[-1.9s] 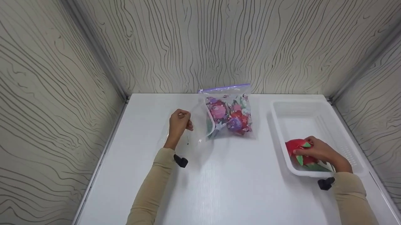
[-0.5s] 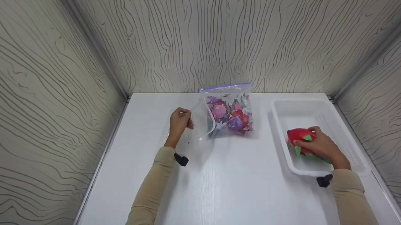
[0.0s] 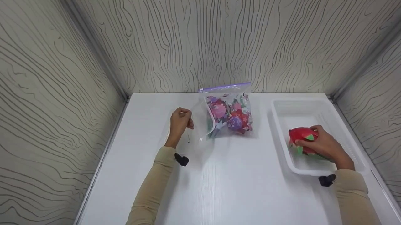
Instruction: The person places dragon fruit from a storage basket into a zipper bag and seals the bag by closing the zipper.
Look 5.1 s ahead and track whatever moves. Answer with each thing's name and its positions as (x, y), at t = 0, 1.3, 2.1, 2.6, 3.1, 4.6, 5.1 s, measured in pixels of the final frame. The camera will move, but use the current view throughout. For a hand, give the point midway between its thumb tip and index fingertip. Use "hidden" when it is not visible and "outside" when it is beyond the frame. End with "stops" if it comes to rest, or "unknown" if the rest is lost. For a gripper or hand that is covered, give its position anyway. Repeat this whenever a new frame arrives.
red dragon fruit with green leaves: (305, 140) (307, 132) (306, 126) (303, 122) (299, 118) (270, 108) (255, 108)
left hand: (196, 117) (196, 117) (197, 117) (197, 117) (198, 117) (201, 117) (205, 118)
right hand: (309, 140) (312, 133) (310, 128) (306, 124) (302, 121) (273, 112) (258, 112)

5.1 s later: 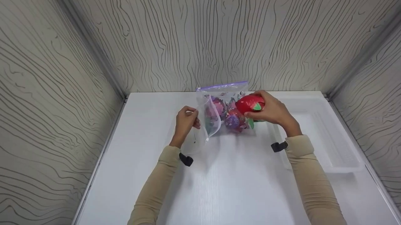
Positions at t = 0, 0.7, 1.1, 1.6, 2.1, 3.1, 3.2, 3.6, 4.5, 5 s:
red dragon fruit with green leaves: (252, 106) (237, 109) (229, 111) (222, 116) (219, 119) (215, 126) (214, 127) (213, 130) (214, 133) (214, 136)
clear bag with pink zipper: (198, 128) (199, 128) (199, 129) (198, 131) (194, 133) (196, 136) (194, 136) (190, 140) stops
left hand: (203, 117) (209, 119) (212, 120) (213, 120) (215, 120) (218, 121) (218, 122) (218, 122) (220, 124) (217, 122)
right hand: (254, 110) (240, 113) (232, 116) (225, 121) (221, 126) (217, 131) stops

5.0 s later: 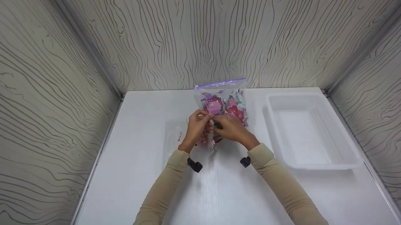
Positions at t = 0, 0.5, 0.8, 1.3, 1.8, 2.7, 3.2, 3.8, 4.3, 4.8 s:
clear bag with pink zipper: (188, 141) (188, 141) (188, 143) (187, 142) (189, 143) (190, 144) (190, 147) (194, 151) (193, 151) (200, 143)
left hand: (215, 121) (214, 122) (214, 122) (215, 123) (216, 118) (225, 127) (221, 127) (219, 122) (220, 125) (215, 113)
right hand: (216, 130) (222, 134) (217, 145) (217, 149) (216, 152) (218, 153) (220, 156) (225, 156) (221, 161) (225, 154)

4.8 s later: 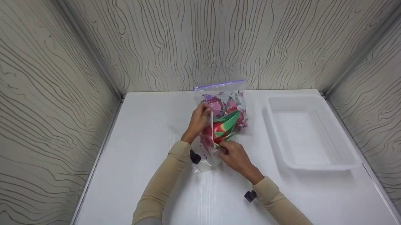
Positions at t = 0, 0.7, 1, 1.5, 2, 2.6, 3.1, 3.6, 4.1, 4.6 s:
clear bag with pink zipper: (200, 144) (207, 133) (210, 129) (210, 125) (212, 122) (217, 122) (218, 124) (217, 124) (218, 123) (220, 124)
left hand: (215, 114) (206, 105) (201, 105) (189, 103) (183, 103) (186, 105) (189, 107) (189, 107) (222, 98) (252, 102)
right hand: (225, 155) (232, 143) (236, 140) (246, 125) (251, 110) (259, 104) (256, 107) stops

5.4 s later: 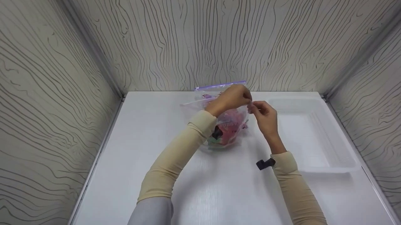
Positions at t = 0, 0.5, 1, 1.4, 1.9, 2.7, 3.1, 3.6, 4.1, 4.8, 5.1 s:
left hand: (256, 107) (254, 107) (250, 106) (247, 107) (242, 108) (236, 107) (231, 107) (225, 107) (222, 107) (220, 106) (216, 106)
right hand: (255, 110) (255, 111) (256, 111) (257, 111) (258, 111) (259, 111) (260, 110) (261, 110) (265, 110) (269, 110) (270, 110)

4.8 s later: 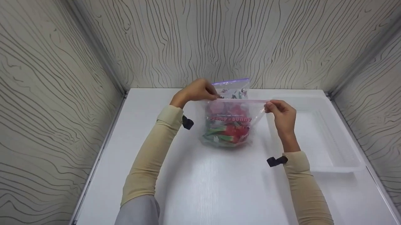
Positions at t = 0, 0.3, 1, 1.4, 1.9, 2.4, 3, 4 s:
left hand: (222, 104) (219, 103) (210, 102) (210, 101) (210, 101) (209, 104) (214, 135) (218, 144)
right hand: (272, 108) (274, 108) (277, 108) (276, 108) (261, 120) (252, 132) (252, 132) (249, 139)

